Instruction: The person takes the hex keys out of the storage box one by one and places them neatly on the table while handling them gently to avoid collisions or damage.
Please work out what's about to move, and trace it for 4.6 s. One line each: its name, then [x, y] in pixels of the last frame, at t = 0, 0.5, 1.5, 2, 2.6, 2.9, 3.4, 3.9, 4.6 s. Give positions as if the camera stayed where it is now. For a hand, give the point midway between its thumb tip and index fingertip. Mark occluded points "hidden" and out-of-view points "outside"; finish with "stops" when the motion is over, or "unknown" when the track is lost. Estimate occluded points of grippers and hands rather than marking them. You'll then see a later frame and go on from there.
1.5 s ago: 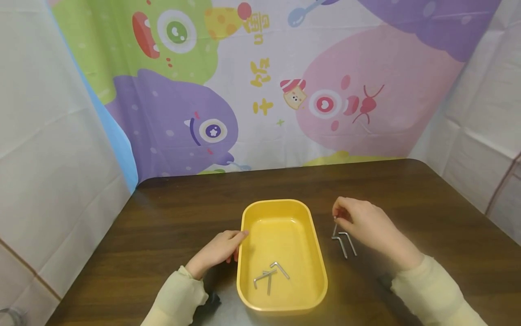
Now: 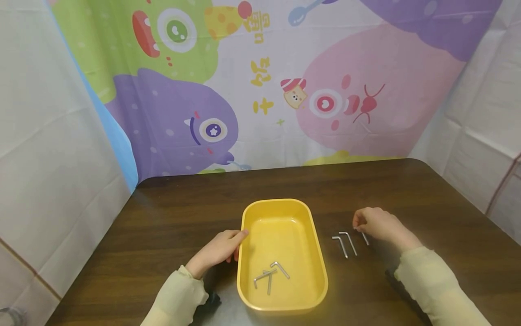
right hand: [349, 226] [350, 228] [349, 230] [349, 230] [345, 225] [338, 220] [326, 218] [305, 220] [275, 241]

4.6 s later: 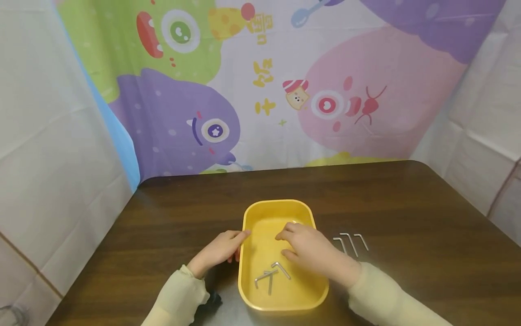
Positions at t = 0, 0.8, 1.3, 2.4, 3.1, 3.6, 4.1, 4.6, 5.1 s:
silver hex key: [282, 269] [279, 266] [282, 266] [286, 272] [289, 264] [293, 255] [299, 245] [313, 232] [328, 226]
right hand: [277, 241] [275, 260] [280, 263] [286, 263] [289, 257] [295, 248] [297, 235] [308, 222] [322, 220]

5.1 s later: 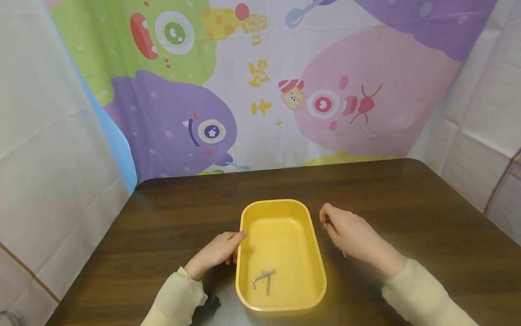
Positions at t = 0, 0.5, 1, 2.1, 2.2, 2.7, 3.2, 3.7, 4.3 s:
silver hex key: [324, 225] [340, 216] [354, 222] [369, 235] stops
right hand: [319, 219] [336, 213] [348, 218] [359, 226] [359, 227] [359, 225] [333, 215] [294, 219] [262, 259]

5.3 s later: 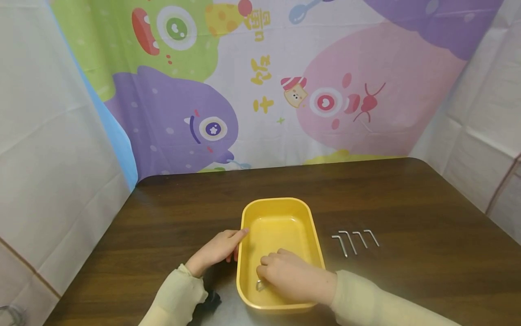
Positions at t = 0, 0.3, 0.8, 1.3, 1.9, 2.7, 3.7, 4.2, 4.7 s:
silver hex key: [260, 283] [262, 283] [267, 280] [278, 264] [300, 237] [348, 209] [376, 225] stops
right hand: [261, 276] [262, 279] [269, 274] [279, 258] [301, 236] [346, 213] [376, 230] stops

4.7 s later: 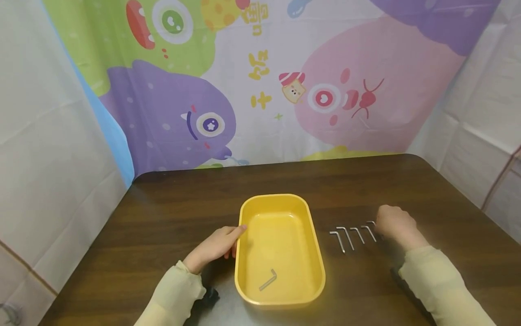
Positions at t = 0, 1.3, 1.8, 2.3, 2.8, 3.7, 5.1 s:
silver hex key: [269, 282] [269, 282] [269, 282] [266, 285] [274, 292] [282, 290] [293, 245]
right hand: [373, 225] [275, 249] [268, 260] [269, 265] [273, 266] [277, 261] [290, 241]

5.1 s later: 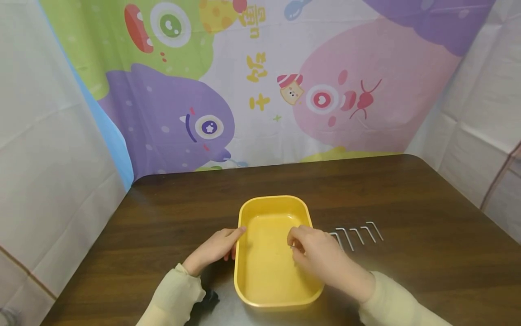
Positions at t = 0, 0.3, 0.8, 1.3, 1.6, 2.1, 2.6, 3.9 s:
silver hex key: [291, 246] [294, 239] [304, 225] [321, 211] [335, 204] [363, 200] [379, 216] hidden
right hand: [290, 242] [291, 235] [301, 222] [316, 208] [330, 196] [354, 191] [364, 205] unknown

